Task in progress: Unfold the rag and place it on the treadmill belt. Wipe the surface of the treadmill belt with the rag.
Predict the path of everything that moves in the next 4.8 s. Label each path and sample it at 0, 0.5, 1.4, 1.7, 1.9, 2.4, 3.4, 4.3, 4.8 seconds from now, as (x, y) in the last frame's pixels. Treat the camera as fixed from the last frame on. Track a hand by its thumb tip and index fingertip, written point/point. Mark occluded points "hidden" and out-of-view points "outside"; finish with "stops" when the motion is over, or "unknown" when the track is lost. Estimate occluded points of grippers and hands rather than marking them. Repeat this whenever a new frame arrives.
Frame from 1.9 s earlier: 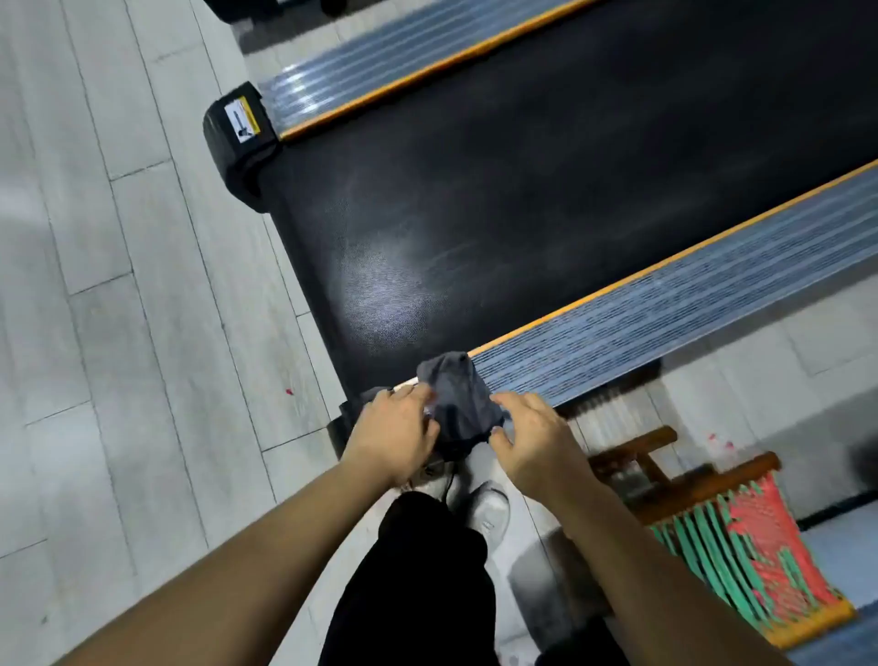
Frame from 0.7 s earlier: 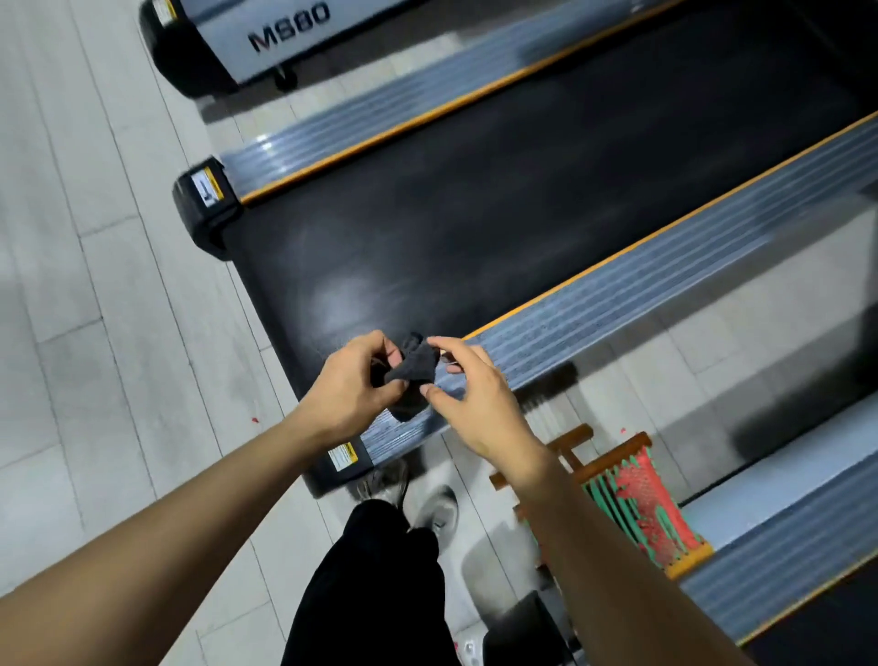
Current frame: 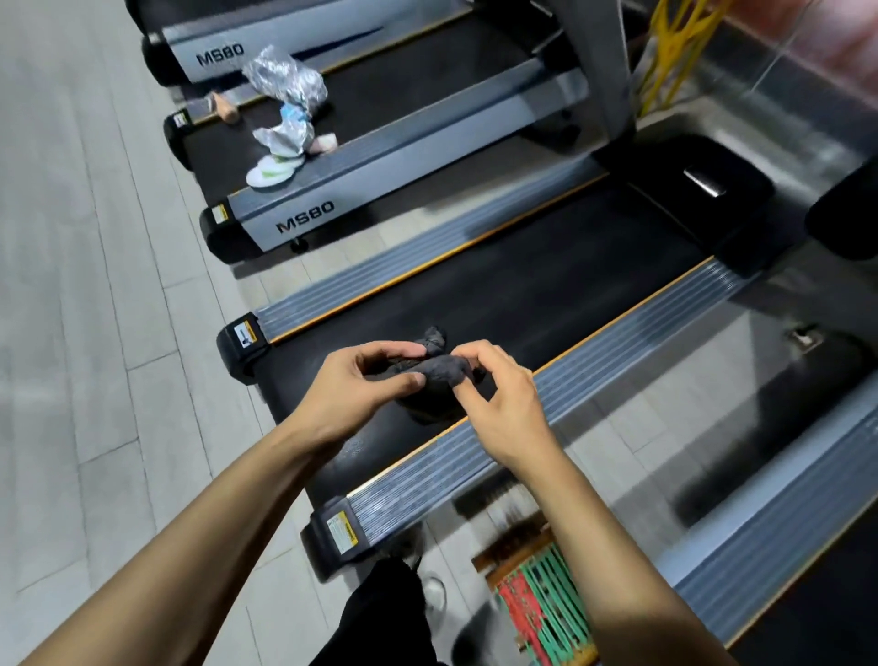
dark gray rag: (434, 371) (435, 275) (389, 200) (372, 212) (387, 228) (426, 269) (591, 277) (659, 241) (642, 226)
left hand: (422, 384)/(420, 356) (421, 246)/(411, 223) (369, 189)/(360, 180) (370, 217)/(357, 189) (373, 233)/(362, 201) (416, 299)/(406, 283) (577, 311)/(574, 300) (610, 256)/(608, 241) (610, 258)/(607, 243)
right hand: (455, 379)/(451, 365) (459, 254)/(464, 236) (424, 237)/(390, 168) (413, 244)/(375, 189) (428, 248)/(393, 209) (454, 274)/(429, 254) (606, 285)/(598, 267) (667, 246)/(663, 234) (650, 232)/(645, 221)

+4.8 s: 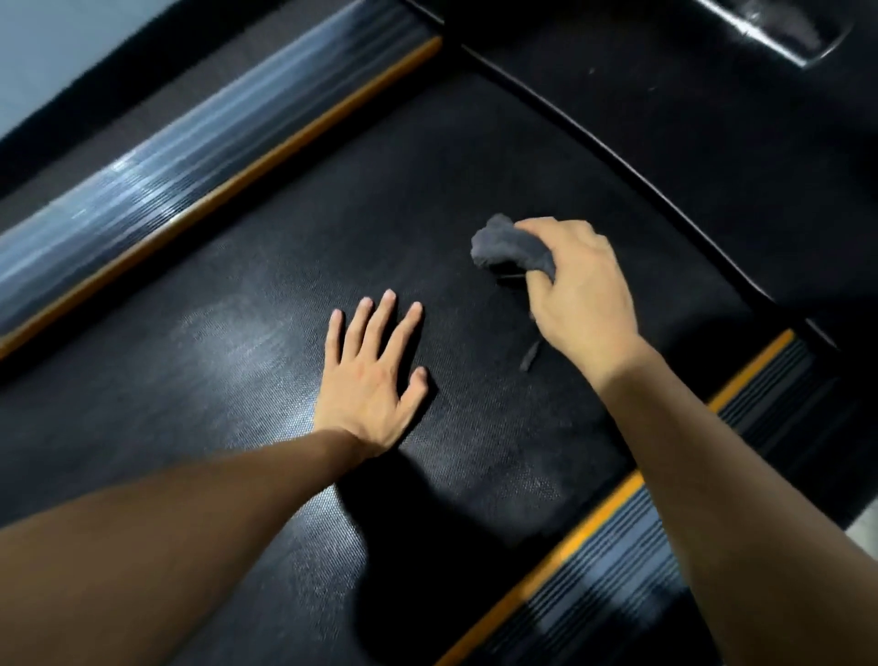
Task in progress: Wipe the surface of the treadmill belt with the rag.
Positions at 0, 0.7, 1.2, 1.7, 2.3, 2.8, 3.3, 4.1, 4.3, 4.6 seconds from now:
dark gray rag: (510, 250) (443, 112) (409, 110) (378, 139) (399, 135) (442, 102) (475, 120) (432, 237) (595, 181) (594, 183)
left hand: (421, 371)/(413, 311) (368, 255)/(355, 201) (370, 256)/(354, 202) (370, 257)/(355, 204) (368, 255)/(353, 201) (369, 255)/(354, 200) (370, 255)/(354, 201) (370, 254)/(352, 199) (371, 254)/(355, 199) (407, 325)/(394, 266)
right hand: (540, 271)/(520, 227) (439, 133)/(452, 90) (411, 142)/(403, 103) (396, 168)/(376, 130) (419, 165)/(398, 123) (452, 139)/(439, 95) (481, 159)/(473, 114) (445, 277)/(426, 231) (591, 218)/(593, 172) (591, 217)/(599, 168)

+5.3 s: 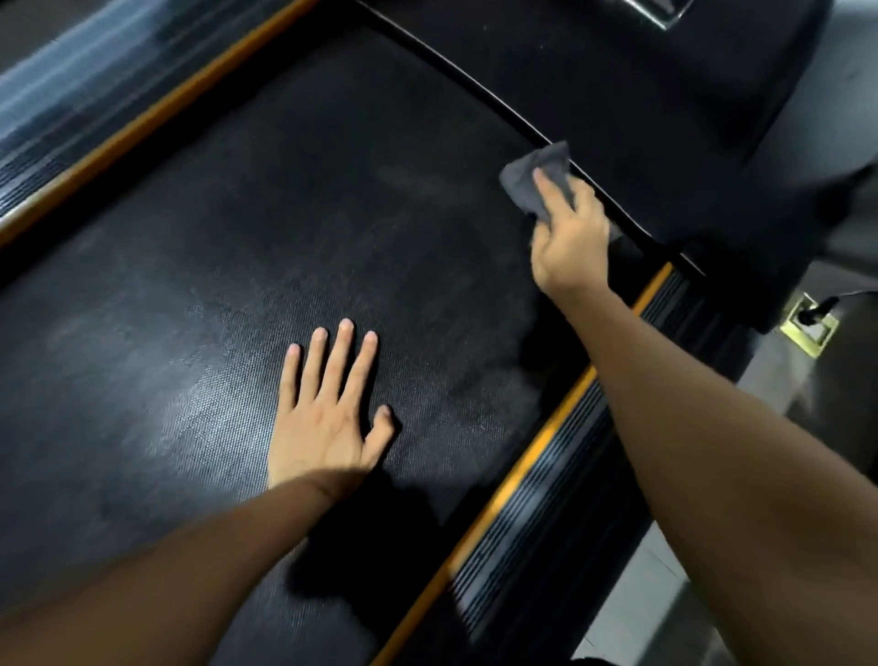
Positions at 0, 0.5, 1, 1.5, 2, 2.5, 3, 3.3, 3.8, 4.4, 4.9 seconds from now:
dark gray rag: (542, 184) (558, 209) (588, 223) (485, 297) (443, 354) (345, 230) (131, 221) (239, 138) (266, 173) (242, 269) (372, 221)
left hand: (380, 406)/(362, 337) (383, 405)/(364, 336) (381, 406)/(363, 335) (381, 407)/(362, 336) (379, 413)/(364, 340) (189, 368)/(166, 302) (195, 366)/(159, 298) (194, 367)/(159, 297) (191, 362)/(158, 297) (184, 358)/(134, 295) (185, 352)/(140, 291)
right hand: (546, 223)/(547, 182) (567, 243)/(567, 195) (606, 266)/(589, 218) (512, 323)/(500, 290) (463, 405)/(439, 351) (367, 269)/(341, 218) (180, 261)/(126, 221) (257, 189)/(239, 138) (292, 218)/(272, 175) (270, 306)/(246, 263) (392, 261)/(373, 208)

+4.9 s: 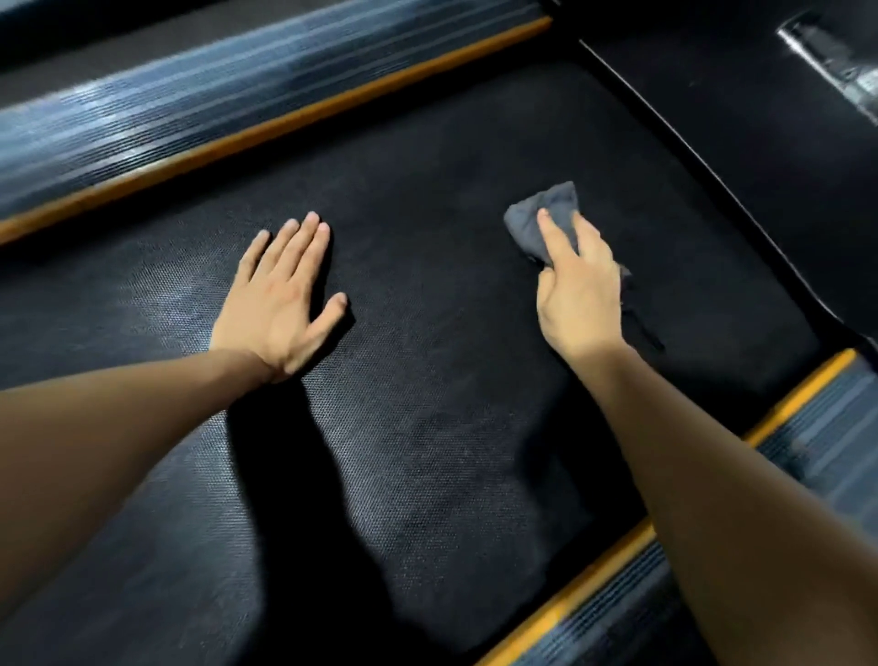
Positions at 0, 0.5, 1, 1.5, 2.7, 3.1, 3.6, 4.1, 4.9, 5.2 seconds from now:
dark gray rag: (547, 224) (407, 308) (449, 316) (494, 372) (439, 476) (414, 329) (315, 174) (343, 167) (184, 335) (393, 256)
left hand: (342, 294)/(321, 227) (333, 302)/(305, 251) (345, 482)/(327, 402) (345, 482)/(327, 401) (344, 490)/(325, 407) (124, 401)/(114, 329) (123, 382)/(106, 314) stops
right hand: (554, 267)/(553, 212) (433, 357)/(412, 306) (469, 371)/(452, 311) (512, 430)/(498, 369) (459, 527)/(427, 468) (423, 372)/(412, 310) (320, 211)/(315, 159) (349, 204)/(345, 151) (224, 387)/(186, 325) (401, 304)/(396, 248)

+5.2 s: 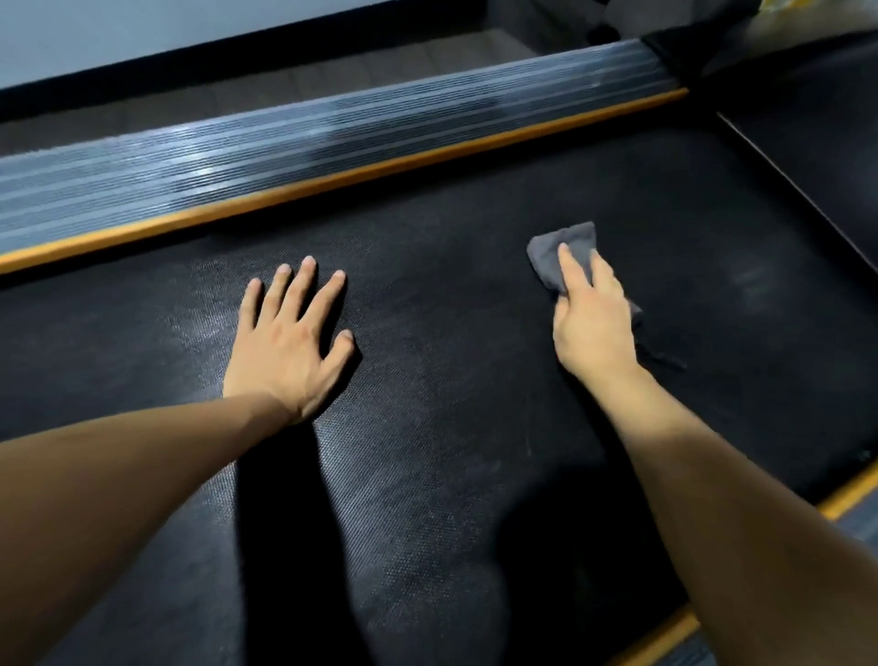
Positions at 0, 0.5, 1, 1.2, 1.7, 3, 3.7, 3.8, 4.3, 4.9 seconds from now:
dark gray rag: (568, 260) (531, 316) (466, 397) (641, 355) (640, 356) (712, 414) (521, 526) (417, 575) (406, 444) (383, 219)
left hand: (346, 331)/(336, 272) (346, 331)/(334, 274) (346, 331)/(332, 274) (350, 333)/(338, 277) (349, 348)/(329, 309) (448, 565)/(435, 483) (378, 649)/(378, 556) (370, 655)/(364, 559) (233, 490)/(229, 413) (234, 453)/(209, 377)
right hand: (569, 301)/(571, 254) (547, 367)/(540, 307) (496, 451)/(476, 384) (642, 400)/(649, 344) (629, 400)/(641, 351) (709, 450)/(710, 406) (502, 565)/(515, 499) (418, 628)/(421, 551) (396, 480)/(404, 422) (379, 234)/(386, 201)

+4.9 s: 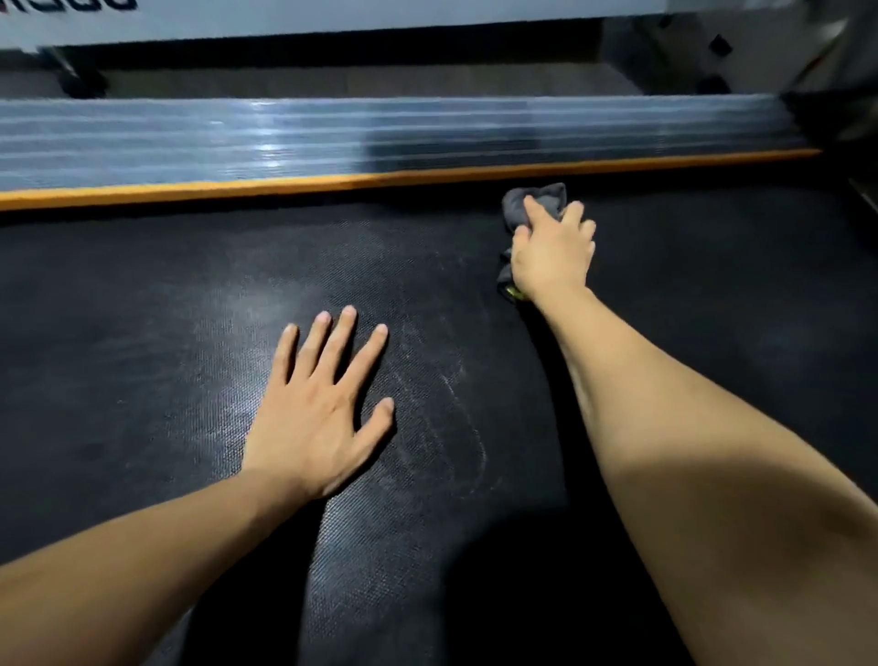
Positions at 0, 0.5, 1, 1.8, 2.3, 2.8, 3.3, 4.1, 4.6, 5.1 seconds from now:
dark gray rag: (532, 216) (529, 215) (550, 264) (493, 354) (589, 384) (648, 417) (421, 548) (631, 535) (662, 532) (513, 555)
left hand: (389, 395)/(376, 324) (389, 394)/(377, 325) (381, 384)/(345, 316) (362, 384)/(347, 317) (359, 384)/(345, 319) (358, 383)/(346, 319) (361, 388)/(345, 324) outside/(333, 575) outside/(335, 565) outside/(338, 564)
right hand: (527, 228)/(536, 200) (525, 239)/(531, 205) (539, 296)/(550, 258) (487, 394)/(503, 349) (568, 420)/(591, 375) (627, 455)/(649, 411) (442, 613)/(429, 529) (605, 578)/(630, 506) (652, 579)/(658, 508) (528, 611)/(523, 532)

